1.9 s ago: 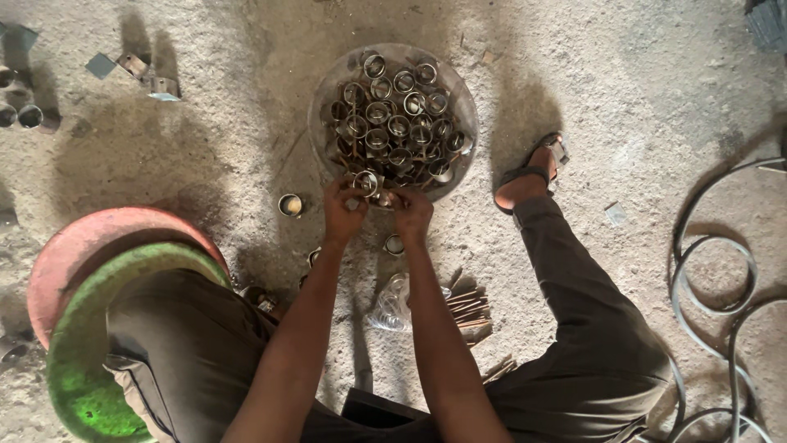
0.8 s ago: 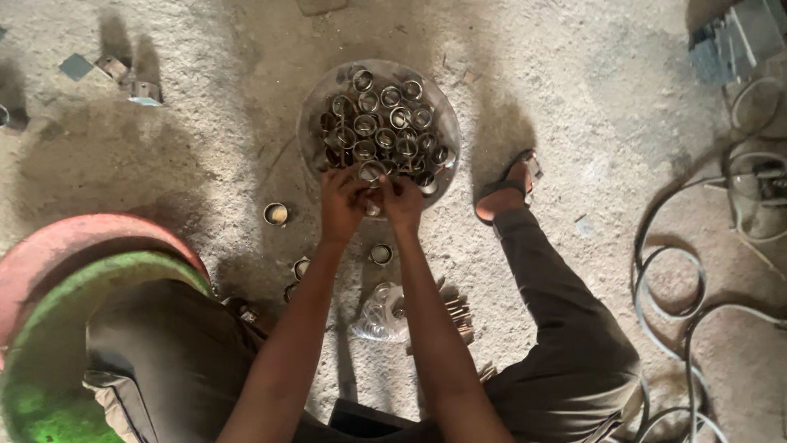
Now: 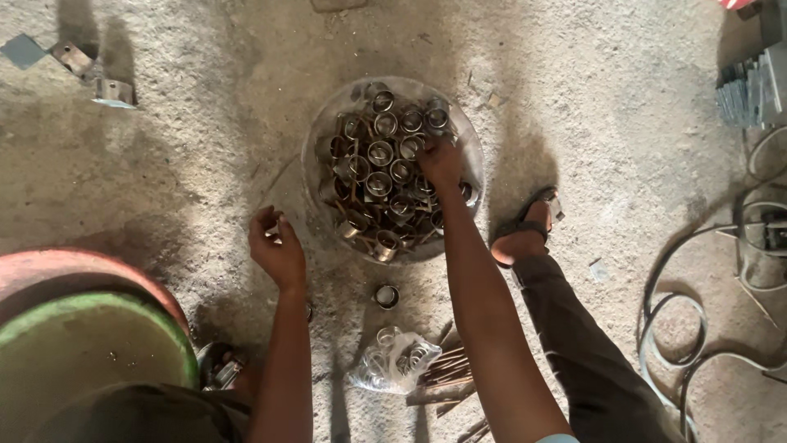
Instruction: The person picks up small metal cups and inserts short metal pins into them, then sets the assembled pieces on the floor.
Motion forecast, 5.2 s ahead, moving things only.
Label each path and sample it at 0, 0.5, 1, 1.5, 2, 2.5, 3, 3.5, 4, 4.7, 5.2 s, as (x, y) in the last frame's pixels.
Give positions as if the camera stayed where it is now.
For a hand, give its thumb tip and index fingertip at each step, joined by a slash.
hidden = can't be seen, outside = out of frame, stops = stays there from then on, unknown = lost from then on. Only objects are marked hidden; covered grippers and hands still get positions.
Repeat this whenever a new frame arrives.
small metal cup: (412, 148) (399, 125) stops
small metal cup: (386, 297) (386, 297) (386, 297) (374, 286) (355, 291) (356, 294) (358, 292) (355, 294) (386, 259) (386, 218) (378, 229)
short metal pin: hidden hidden hidden (426, 253) (377, 297) (361, 285) (359, 281) (354, 282) (381, 234) (380, 225) (372, 230)
left hand: (283, 218)/(274, 209) (340, 238)/(343, 228) (370, 289)/(371, 273) (365, 283)/(361, 274) (342, 285)/(336, 273) (327, 281)/(328, 263) (333, 283)/(339, 261) (339, 286)/(340, 262) (360, 250)/(361, 217) (340, 222)/(352, 207) (341, 230)/(345, 214)
right hand: (419, 150)/(428, 147) (452, 225)/(452, 225) (429, 306)/(435, 310) (430, 275)/(427, 275) (382, 296)/(378, 283) (376, 295)/(376, 289) (375, 291)/(373, 283) (372, 284)/(365, 280) (399, 250)/(391, 236) (398, 237)/(394, 225) (394, 243)/(384, 230)

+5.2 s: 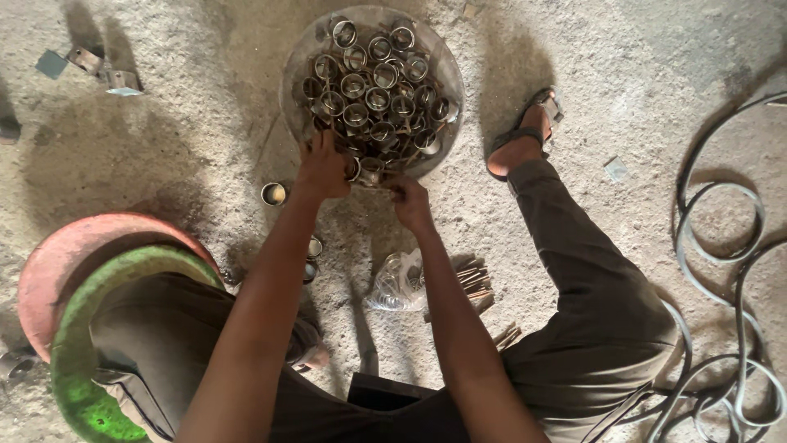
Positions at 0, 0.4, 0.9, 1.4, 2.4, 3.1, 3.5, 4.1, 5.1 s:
small metal cup: (349, 167) (348, 167) (351, 162) (384, 138) (357, 130) (353, 127) (354, 123) (353, 127) (436, 133)
short metal pin: (375, 185) (370, 185) (374, 182) (402, 156) (385, 150) (379, 147) (378, 142) (370, 140) (445, 144)
left hand: (341, 186)/(343, 171) (335, 176)/(340, 157) (354, 180)/(356, 138) (390, 169)/(395, 121) (377, 162)/(365, 104) (375, 161)/(342, 78) (377, 156)/(343, 71) (381, 165)/(358, 80) (302, 91)/(285, 66)
right hand: (400, 195)/(387, 182) (389, 199)/(382, 185) (391, 195)/(383, 182) (407, 169)/(404, 156) (404, 165)/(395, 150) (400, 162)/(396, 154) (398, 159)/(395, 153) (398, 158)/(396, 152) (467, 134)/(457, 141)

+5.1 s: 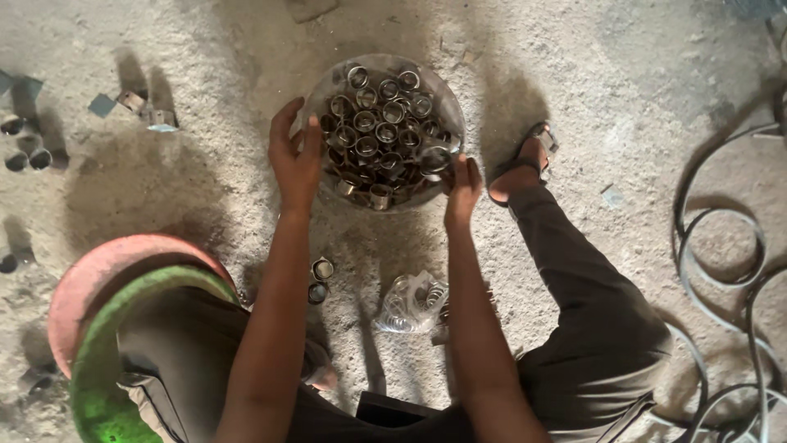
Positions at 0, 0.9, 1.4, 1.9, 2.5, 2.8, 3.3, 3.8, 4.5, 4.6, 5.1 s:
small metal cup: (435, 160) (410, 172) (405, 166) stops
small metal cup: (322, 268) (322, 268) (322, 268) (322, 268) (322, 268) (325, 266) (355, 262) (366, 250) (423, 237) (417, 238) (411, 234)
small metal cup: (286, 219) (286, 219) (286, 219) (287, 215) (310, 217) (318, 216) stops
short metal pin: hidden hidden hidden hidden hidden hidden (459, 243) (446, 234) hidden hidden hidden
left hand: (312, 118)/(298, 99) (273, 120)/(254, 105) (255, 140)/(243, 133) (292, 221)/(288, 215) (310, 229)/(301, 221) (329, 261)/(321, 253) (363, 269)/(364, 248) (374, 255)/(374, 247) (409, 252)/(414, 233) (404, 249)/(410, 236) (410, 251)/(406, 231)
right hand: (462, 159)/(453, 165) (401, 175)/(400, 170) (395, 185)/(398, 175) (485, 241)/(485, 244) (475, 282)/(486, 285) (477, 276)/(487, 279) (484, 225)/(487, 229) (445, 224)/(443, 230) (445, 199)/(412, 213) (444, 195)/(410, 209) (440, 190)/(399, 204)

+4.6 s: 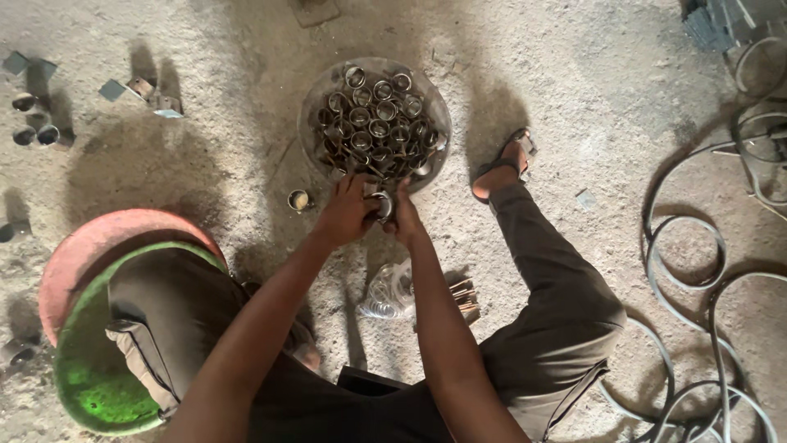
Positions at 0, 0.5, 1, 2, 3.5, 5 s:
small metal cup: (380, 206) (374, 201) (378, 196) (361, 167) (343, 159) (353, 163)
short metal pin: hidden hidden hidden (415, 236) (358, 203) (371, 193)
left hand: (370, 222)/(376, 210) (375, 225)/(373, 207) (376, 221)/(377, 201) (349, 185)/(356, 180) (341, 156)/(354, 161) (348, 156)/(352, 160)
right hand: (410, 179)/(379, 192) (405, 172)/(369, 185) (402, 176)/(374, 188) (418, 221)/(414, 227) (361, 218)/(360, 208) (378, 202)/(378, 194)

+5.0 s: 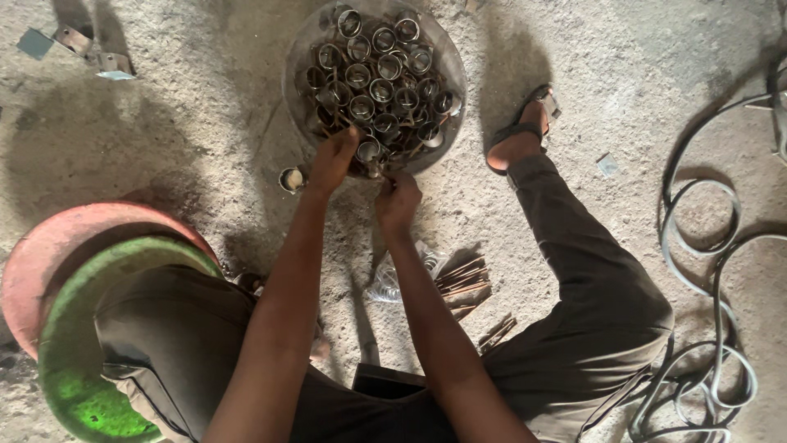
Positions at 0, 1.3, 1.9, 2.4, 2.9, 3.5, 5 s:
small metal cup: (368, 151) (358, 146) (372, 140) (408, 158) (405, 144) (388, 158) (372, 163)
short metal pin: (380, 171) (370, 160) (396, 154) (409, 158) (422, 162) (398, 167) (377, 177)
left hand: (354, 132)/(354, 130) (273, 97)/(287, 104) (386, 189)/(398, 118) (403, 177)/(413, 151) (414, 183)/(434, 105) (351, 107)/(339, 90) (359, 149)/(364, 139)
right hand: (389, 181)/(389, 172) (374, 169)/(379, 166) (408, 160)/(412, 157) (415, 164)/(419, 158) (428, 165)/(442, 154) (403, 174)/(409, 167) (382, 183)/(383, 177)

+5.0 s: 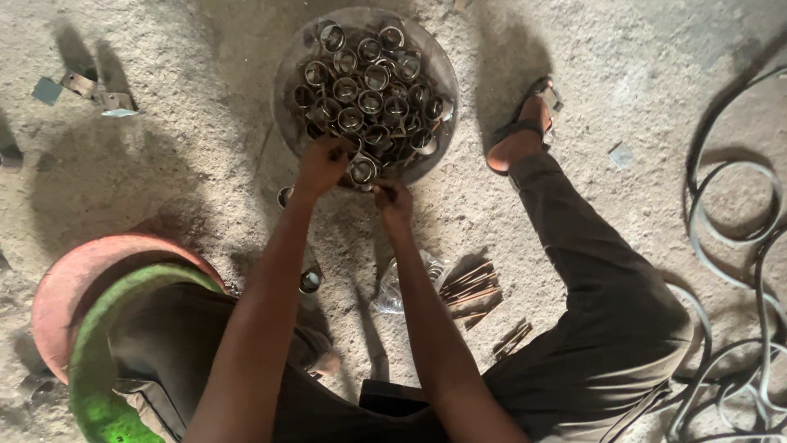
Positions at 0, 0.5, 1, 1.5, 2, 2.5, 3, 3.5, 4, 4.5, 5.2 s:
small metal cup: (362, 170) (361, 169) (362, 170) (360, 171) (358, 166) (360, 168) (369, 167) (361, 191) (357, 186) (355, 176) (408, 85)
left hand: (345, 157)/(349, 147) (350, 161)/(350, 147) (348, 160)/(350, 148) (345, 158)/(348, 152) (341, 151)/(349, 147) (346, 152)/(354, 150) (348, 154)/(349, 141) (346, 147)/(343, 146) (340, 187)/(339, 182) (339, 170)/(339, 159) (278, 135)/(271, 121)
right hand: (376, 188)/(376, 181) (373, 188)/(374, 180) (368, 192)/(370, 189) (370, 190)/(371, 188) (369, 186)/(367, 193) (371, 185)/(365, 190) (377, 182)/(383, 176) (385, 188)/(385, 184) (381, 185)/(383, 185) (370, 177)/(379, 171) (421, 86)/(429, 89)

